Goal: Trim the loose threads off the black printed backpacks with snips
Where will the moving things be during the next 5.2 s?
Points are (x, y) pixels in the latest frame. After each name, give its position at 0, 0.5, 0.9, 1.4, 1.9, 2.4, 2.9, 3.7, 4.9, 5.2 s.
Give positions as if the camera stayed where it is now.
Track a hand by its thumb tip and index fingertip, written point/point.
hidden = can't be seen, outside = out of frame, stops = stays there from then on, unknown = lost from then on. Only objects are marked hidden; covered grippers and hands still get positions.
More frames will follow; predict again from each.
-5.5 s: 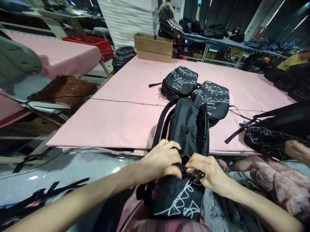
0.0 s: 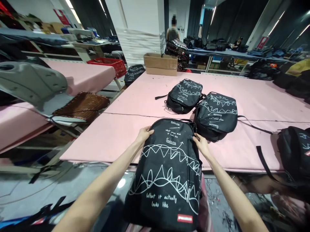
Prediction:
black backpack with white scribble print: (167, 173) (163, 177) (165, 176) (166, 180) (168, 183) (166, 178) (166, 177) (158, 183) (168, 174) (167, 176)
small dark thread snips: hidden hidden hidden hidden hidden hidden (208, 169) (196, 179) (210, 162) (213, 160)
left hand: (156, 130)/(155, 128) (130, 163)/(127, 171) (127, 177)/(126, 190) (176, 163)/(175, 160) (175, 166)/(172, 171) (174, 162)/(174, 167) (193, 150)/(197, 149) (187, 165)/(184, 166) unknown
right hand: (194, 137)/(194, 134) (199, 182)/(199, 186) (201, 194)/(195, 201) (202, 204)/(194, 210) (186, 139)/(179, 136) (202, 156)/(200, 155) (200, 169)/(200, 170) (189, 176)/(185, 178) (201, 162)/(200, 161) (202, 159)/(202, 157)

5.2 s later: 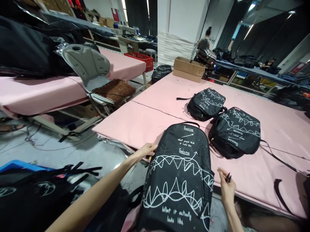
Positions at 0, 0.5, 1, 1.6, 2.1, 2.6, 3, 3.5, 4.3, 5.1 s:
black backpack with white scribble print: (179, 177) (177, 179) (175, 177) (175, 177) (174, 177) (175, 178) (169, 183) (186, 189) stops
small dark thread snips: (228, 177) (171, 211) (169, 206) (167, 206) (165, 212) (168, 214) (204, 204) (237, 185) (216, 190) (216, 189)
left hand: (160, 145)/(156, 150) (149, 162)/(149, 164) (150, 159)/(152, 162) (151, 154)/(150, 157) (153, 144)/(152, 147) (159, 144)/(156, 150) (178, 154)/(167, 157) (206, 185)/(204, 178) (195, 192)/(196, 198) (198, 194)/(197, 198)
right hand: (216, 172)/(216, 170) (166, 209)/(159, 211) (164, 202)/(159, 206) (165, 205)/(158, 207) (161, 212)/(156, 215) (163, 212)/(159, 216) (192, 198)/(187, 198) (234, 190)/(230, 178) (215, 195)/(217, 190) (218, 192)/(218, 189)

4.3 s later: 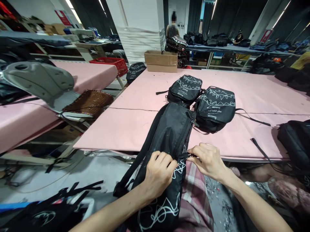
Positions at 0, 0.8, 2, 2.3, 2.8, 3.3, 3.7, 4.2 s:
black backpack with white scribble print: (165, 164) (164, 164) (157, 171) (165, 166) (162, 160) (162, 159) (153, 159) (146, 154)
small dark thread snips: (189, 155) (189, 154) (179, 166) (184, 173) (179, 182) (174, 191) (191, 164) hidden
left hand: (173, 163)/(174, 167) (175, 164)/(175, 167) (170, 151)/(175, 140) (160, 177)/(158, 165) (144, 178)/(149, 182) (156, 176)/(153, 176) (136, 142)/(134, 136) unknown
right hand: (188, 158)/(190, 155) (190, 155)/(192, 154) (165, 171)/(169, 172) (177, 171)/(173, 173) (167, 188)/(163, 184) (168, 181)/(166, 177) (184, 157)/(178, 152) (178, 143)/(175, 138)

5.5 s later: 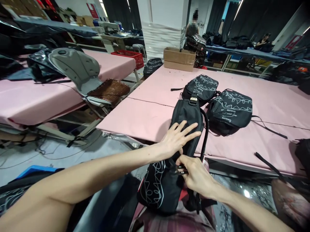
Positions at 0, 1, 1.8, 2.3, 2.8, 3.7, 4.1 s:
black backpack with white scribble print: (173, 158) (178, 153) (195, 137) (186, 126) (200, 121) (217, 137) (214, 140)
small dark thread snips: (182, 169) (187, 188) (210, 194) (221, 110) (236, 122) outside (298, 131)
left hand: (182, 148)/(200, 133) (167, 164)/(168, 166) (198, 100)/(185, 109) (169, 93)/(168, 101) (179, 80)/(169, 93) (227, 97)/(213, 110) (221, 98)/(209, 112)
right hand: (188, 172)/(178, 168) (185, 176)/(180, 174) (198, 182)/(193, 182) (203, 109)/(207, 112) (219, 133)/(203, 125) (287, 138)/(291, 129) (278, 122)/(276, 122)

